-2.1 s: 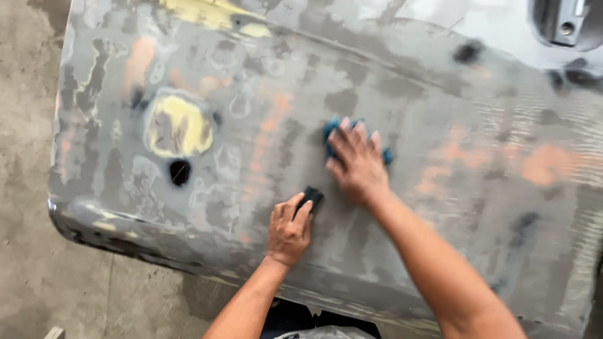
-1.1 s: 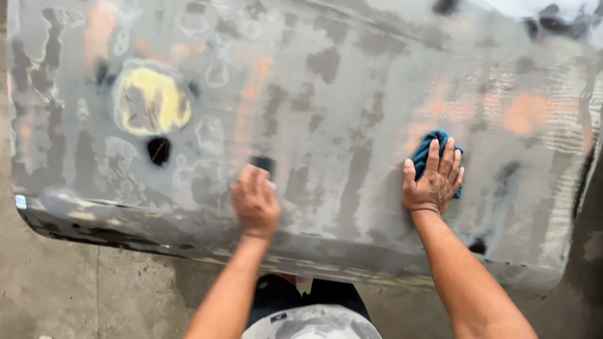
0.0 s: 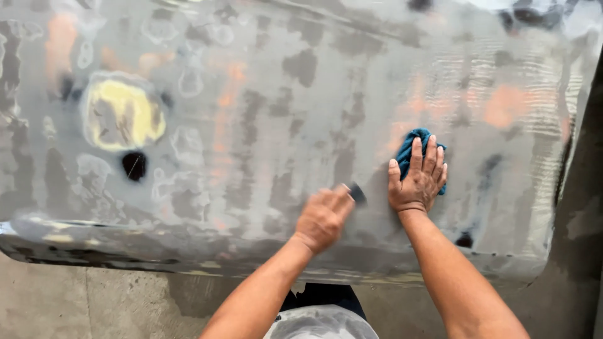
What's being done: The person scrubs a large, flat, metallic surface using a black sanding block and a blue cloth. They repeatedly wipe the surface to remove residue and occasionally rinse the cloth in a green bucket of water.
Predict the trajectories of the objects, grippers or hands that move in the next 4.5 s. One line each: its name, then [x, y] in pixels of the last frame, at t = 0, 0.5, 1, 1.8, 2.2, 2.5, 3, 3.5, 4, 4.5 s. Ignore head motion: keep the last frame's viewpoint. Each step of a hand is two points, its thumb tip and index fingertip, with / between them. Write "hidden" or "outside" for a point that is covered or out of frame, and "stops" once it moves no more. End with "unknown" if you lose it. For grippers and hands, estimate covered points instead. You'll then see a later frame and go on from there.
black sanding block: [350, 198] [368, 165] [362, 92] [393, 48] [361, 3] [246, 22] [284, 164] [218, 125] [252, 41] [309, 16]
blue cloth: [420, 159] [421, 146] [430, 79] [432, 79] [433, 80] [431, 87] outside [426, 91] [444, 94] [443, 95]
left hand: [337, 209]/[347, 196] [347, 169]/[358, 156] [350, 104]/[355, 94] [364, 52]/[370, 39] [357, 32]/[358, 14] [263, 37]/[257, 22] [288, 177]/[285, 163] [230, 134]/[220, 123] [262, 53]/[254, 43] [319, 30]/[313, 18]
right hand: [393, 163]/[419, 139] [396, 152]/[419, 125] [404, 83]/[428, 57] [406, 82]/[429, 58] [405, 82]/[428, 58] [404, 87]/[429, 62] [242, 16]/outside [405, 92]/[426, 71] [414, 86]/[447, 69] [415, 89]/[447, 73]

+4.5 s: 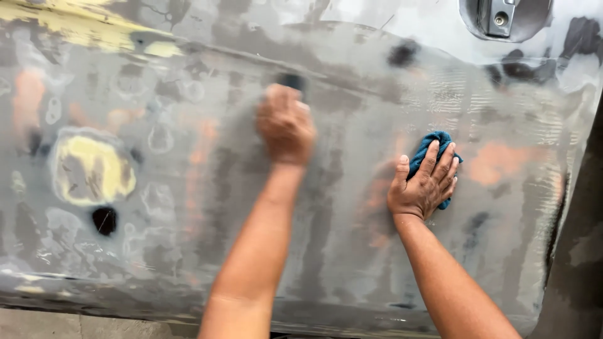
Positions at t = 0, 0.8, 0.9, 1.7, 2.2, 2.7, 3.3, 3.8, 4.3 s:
black sanding block: [289, 89] [238, 212] [225, 234] outside outside outside outside outside outside
blue cloth: [433, 166] [435, 167] [419, 146] [455, 304] outside outside outside outside outside
left hand: [300, 104]/[294, 91] [243, 226]/[238, 211] [235, 245]/[227, 231] outside outside outside outside outside outside
right hand: [404, 158]/[437, 141] [402, 159]/[437, 140] [383, 145]/[416, 121] [432, 307]/[447, 292] outside outside outside outside outside

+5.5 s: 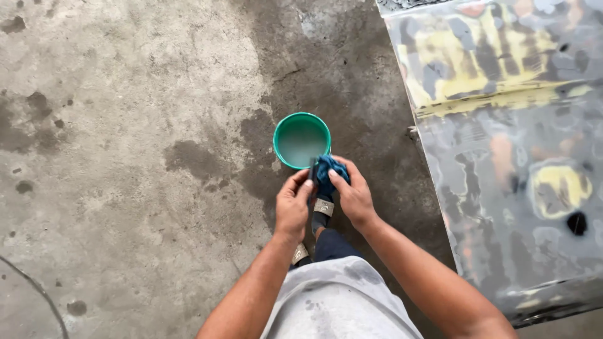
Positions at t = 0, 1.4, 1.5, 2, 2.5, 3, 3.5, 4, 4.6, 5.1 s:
black sanding block: [312, 179] [298, 132] [298, 127] [312, 103] [306, 107] [307, 102] [313, 101] [316, 102] [317, 101] [323, 110]
blue cloth: [329, 174] [326, 116] [321, 126] [315, 115] [325, 115] [313, 109] [324, 113] [325, 114] [327, 114] [330, 122]
left hand: [309, 182]/[310, 171] [297, 132]/[297, 129] [297, 126]/[296, 124] [308, 111]/[310, 108] [307, 110]/[304, 105] [309, 106]/[305, 102] [313, 105]/[311, 100] [314, 107]/[314, 103] [316, 107]/[315, 102] [320, 117]/[320, 110]
right hand: [331, 170]/[330, 156] [319, 126]/[321, 118] [319, 125]/[320, 120] [329, 109]/[325, 113] [330, 100]/[326, 102] [315, 96]/[314, 92] [319, 105]/[319, 103] [325, 99]/[319, 107] [324, 103]/[320, 110] [328, 109]/[324, 118]

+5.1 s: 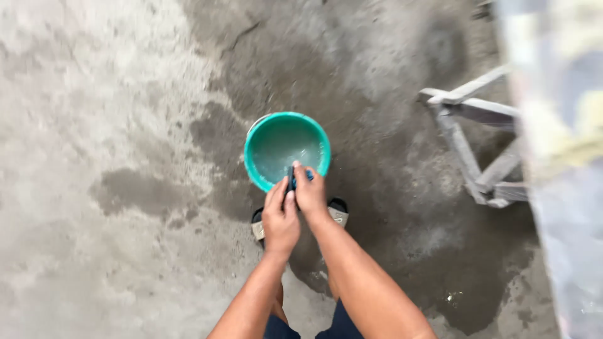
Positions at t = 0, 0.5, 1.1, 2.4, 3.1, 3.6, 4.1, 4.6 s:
black sanding block: [290, 180] [317, 236] [394, 264] [594, 269] [569, 266] outside outside outside
blue cloth: [304, 177] [442, 254] [546, 334] outside outside outside outside outside
left hand: [290, 194]/[286, 180] [310, 244]/[312, 226] [389, 276]/[393, 256] [600, 280]/[590, 259] [576, 280]/[560, 264] outside outside outside
right hand: [297, 164]/[294, 177] [445, 265]/[463, 231] outside/[567, 337] outside outside outside outside outside

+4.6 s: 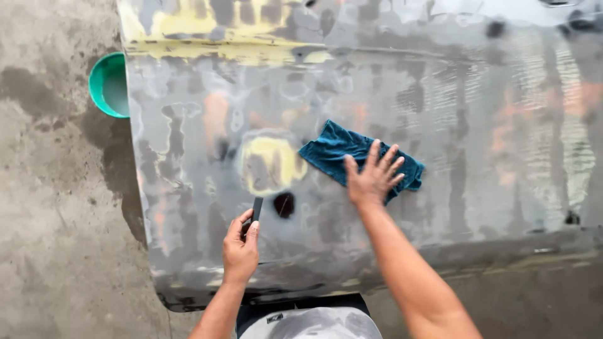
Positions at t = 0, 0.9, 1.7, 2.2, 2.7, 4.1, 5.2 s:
black sanding block: [255, 215] [264, 161] [349, 96] [370, 100] [378, 83] [366, 112] [320, 51]
blue cloth: [362, 160] [274, 80] [416, 101] [418, 95] [426, 100] [433, 97] [429, 101]
left hand: [257, 226]/[254, 214] [267, 173]/[258, 162] [345, 116]/[350, 100] [363, 120]/[369, 106] [368, 102]/[375, 83] [355, 126]/[358, 108] [335, 86]/[325, 52]
right hand: [347, 161]/[380, 142] [249, 95]/[252, 65] [398, 97]/[416, 78] [395, 97]/[415, 74] [405, 91]/[431, 77] [413, 90]/[436, 73] [412, 94]/[434, 78]

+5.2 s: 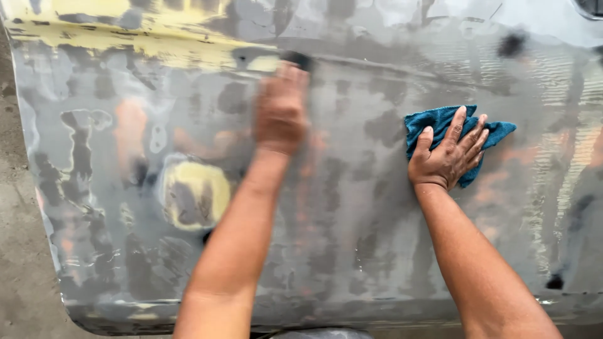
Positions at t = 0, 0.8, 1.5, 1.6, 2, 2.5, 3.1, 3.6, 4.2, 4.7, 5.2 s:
black sanding block: [293, 69] [320, 158] [225, 138] [273, 142] [298, 167] [299, 219] [357, 224] [362, 237] [320, 260] [311, 271] outside
blue cloth: [452, 141] [450, 140] [455, 145] [456, 146] [456, 144] [235, 187] [317, 179] [207, 187] [198, 218] [187, 256] [193, 312]
left hand: [315, 117]/[301, 70] [318, 181]/[323, 159] [246, 152]/[239, 133] [282, 165]/[274, 142] [303, 192]/[299, 166] [224, 248]/[214, 230] [354, 180]/[338, 143] [232, 181]/[211, 154] [232, 200]/[208, 173] [238, 224]/[209, 195] [311, 328]/[324, 302]
right hand: [428, 128]/[465, 107] [430, 123]/[466, 103] [434, 127]/[471, 106] [435, 127]/[472, 107] [436, 124]/[474, 103] [220, 199]/[212, 162] [361, 244]/[350, 216] [353, 239]/[386, 217] [315, 262]/[332, 239] [306, 271]/[323, 251] outside

